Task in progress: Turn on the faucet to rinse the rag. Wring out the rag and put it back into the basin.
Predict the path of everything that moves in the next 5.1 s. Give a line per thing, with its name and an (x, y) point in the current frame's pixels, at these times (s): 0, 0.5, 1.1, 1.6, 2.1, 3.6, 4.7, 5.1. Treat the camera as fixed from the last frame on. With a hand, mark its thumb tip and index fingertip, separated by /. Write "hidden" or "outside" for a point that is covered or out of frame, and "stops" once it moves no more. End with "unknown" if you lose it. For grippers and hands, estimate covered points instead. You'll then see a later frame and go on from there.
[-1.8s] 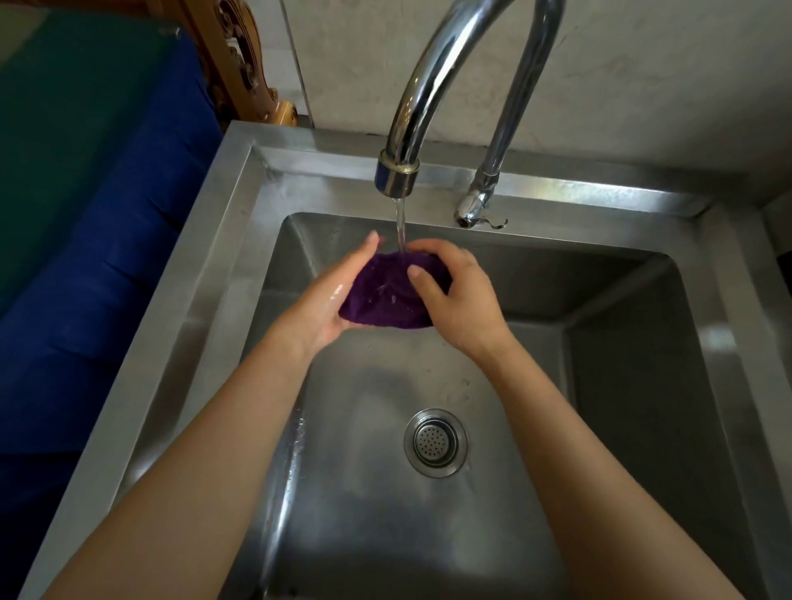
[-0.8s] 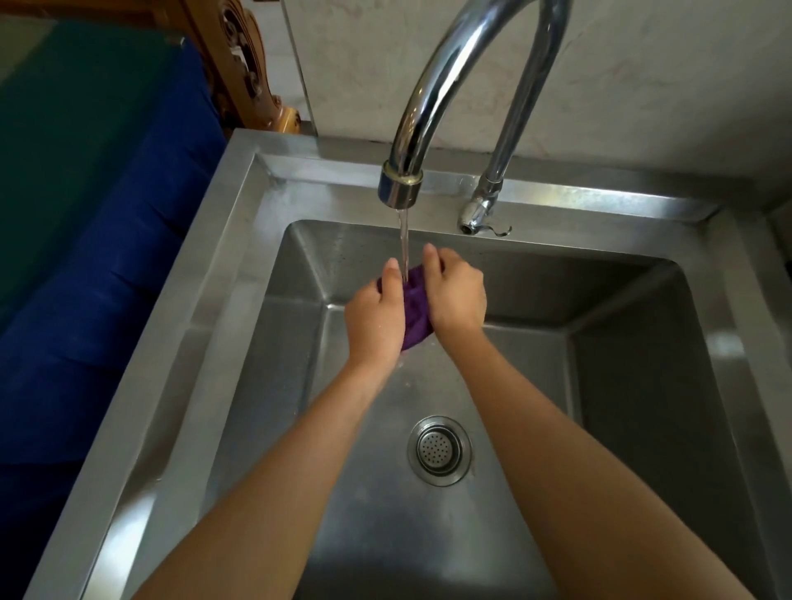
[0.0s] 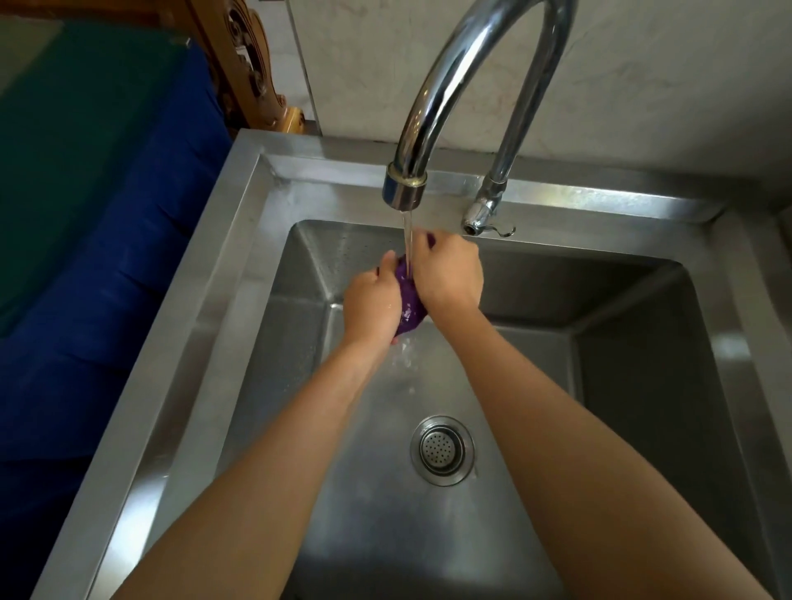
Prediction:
purple rag: (408, 298) (395, 299) (409, 290) (407, 285) (427, 285) (431, 295) (415, 341) (424, 352)
left hand: (386, 246)/(411, 278) (367, 248)/(389, 269) (382, 232)/(406, 271) (377, 224)/(421, 276) (418, 228)/(424, 251) (421, 243)/(420, 261) (393, 280)/(412, 316) (410, 294)/(419, 341)
right hand: (422, 225)/(414, 258) (404, 266)/(400, 275) (425, 226)/(415, 266) (416, 224)/(410, 252) (450, 231)/(436, 255) (466, 197)/(477, 224) (405, 319)/(412, 317) (440, 313)/(434, 337)

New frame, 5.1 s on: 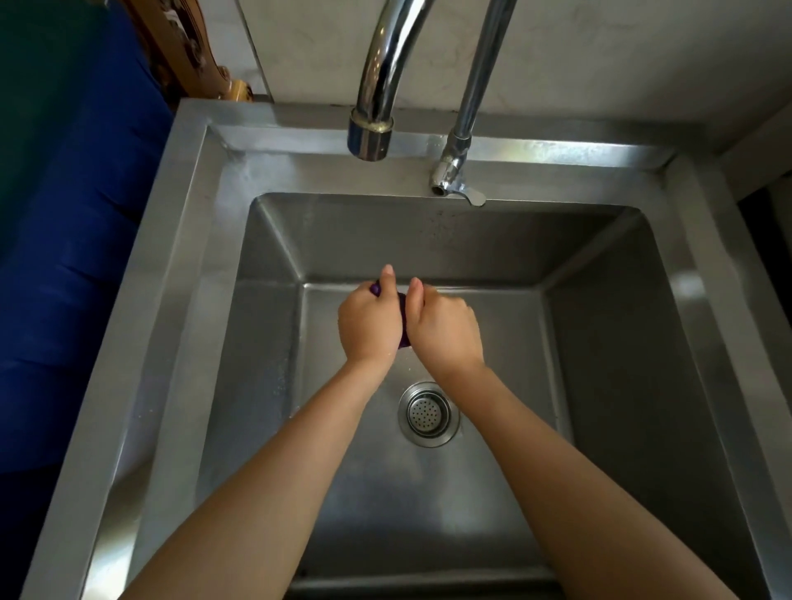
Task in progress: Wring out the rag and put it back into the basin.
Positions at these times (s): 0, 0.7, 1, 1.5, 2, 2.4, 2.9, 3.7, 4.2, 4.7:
purple rag: (403, 318) (379, 303) (385, 314) (403, 306) (403, 330) (417, 334) (425, 330) (426, 331) (410, 330) (416, 331)
left hand: (384, 261)/(397, 307) (349, 264)/(374, 274) (374, 325)/(360, 279) (403, 327)/(396, 292) (370, 318)/(363, 294) (351, 312)/(372, 303) (360, 291)/(401, 301) (392, 268)/(401, 317) (393, 308)/(398, 329) (370, 271)/(414, 316)
right hand: (415, 276)/(412, 302) (410, 278)/(401, 291) (399, 307)/(397, 293) (411, 308)/(402, 298) (432, 333)/(422, 303) (466, 336)/(440, 310) (452, 320)/(447, 289) (435, 277)/(441, 328) (403, 370)/(385, 292) (411, 296)/(430, 321)

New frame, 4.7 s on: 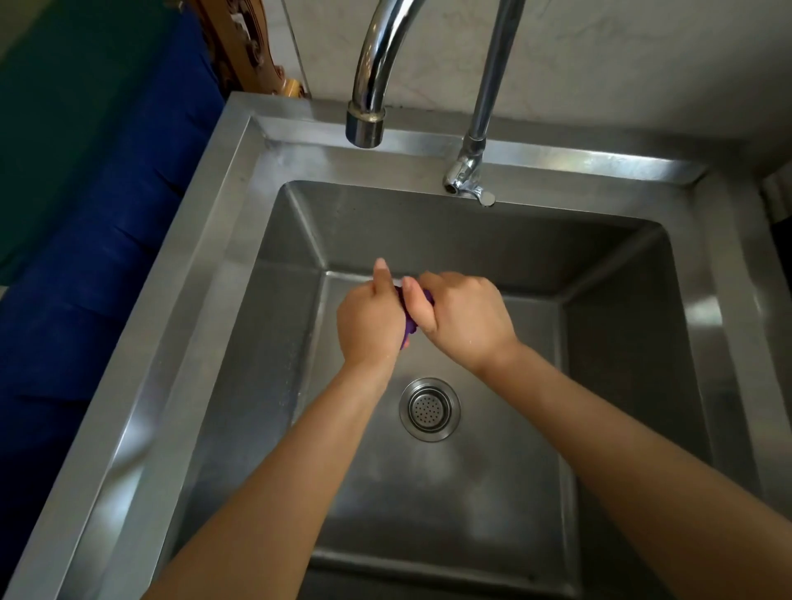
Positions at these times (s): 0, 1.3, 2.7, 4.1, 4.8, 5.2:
purple rag: (410, 315) (416, 303) (464, 301) (516, 339) (559, 340) (680, 354)
left hand: (374, 256)/(410, 302) (409, 276)/(421, 293) (479, 237)/(446, 260) (513, 270)/(470, 312) (583, 334)/(550, 324) (686, 297)/(685, 311)
right hand: (404, 280)/(425, 308) (399, 296)/(398, 280) (462, 243)/(450, 288) (505, 307)/(503, 329) (614, 277)/(582, 330) (757, 310)/(704, 323)

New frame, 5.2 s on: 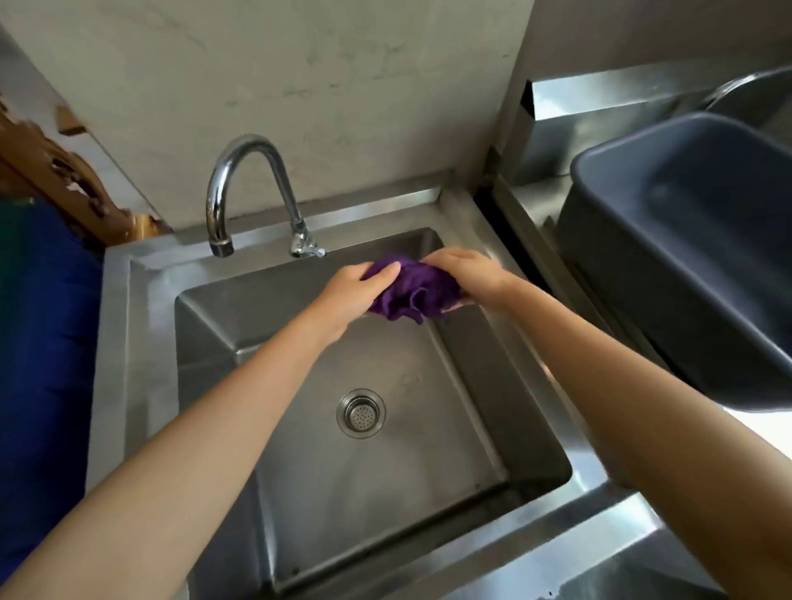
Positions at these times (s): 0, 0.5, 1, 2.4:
purple rag: (413, 289) (535, 183) (786, 100) (662, 258)
left hand: (398, 265)/(406, 271) (492, 179)/(494, 180) (719, 105)/(694, 100) (640, 249)/(603, 215)
right hand: (427, 259)/(417, 273) (582, 155)/(588, 141) outside (687, 224)/(698, 209)

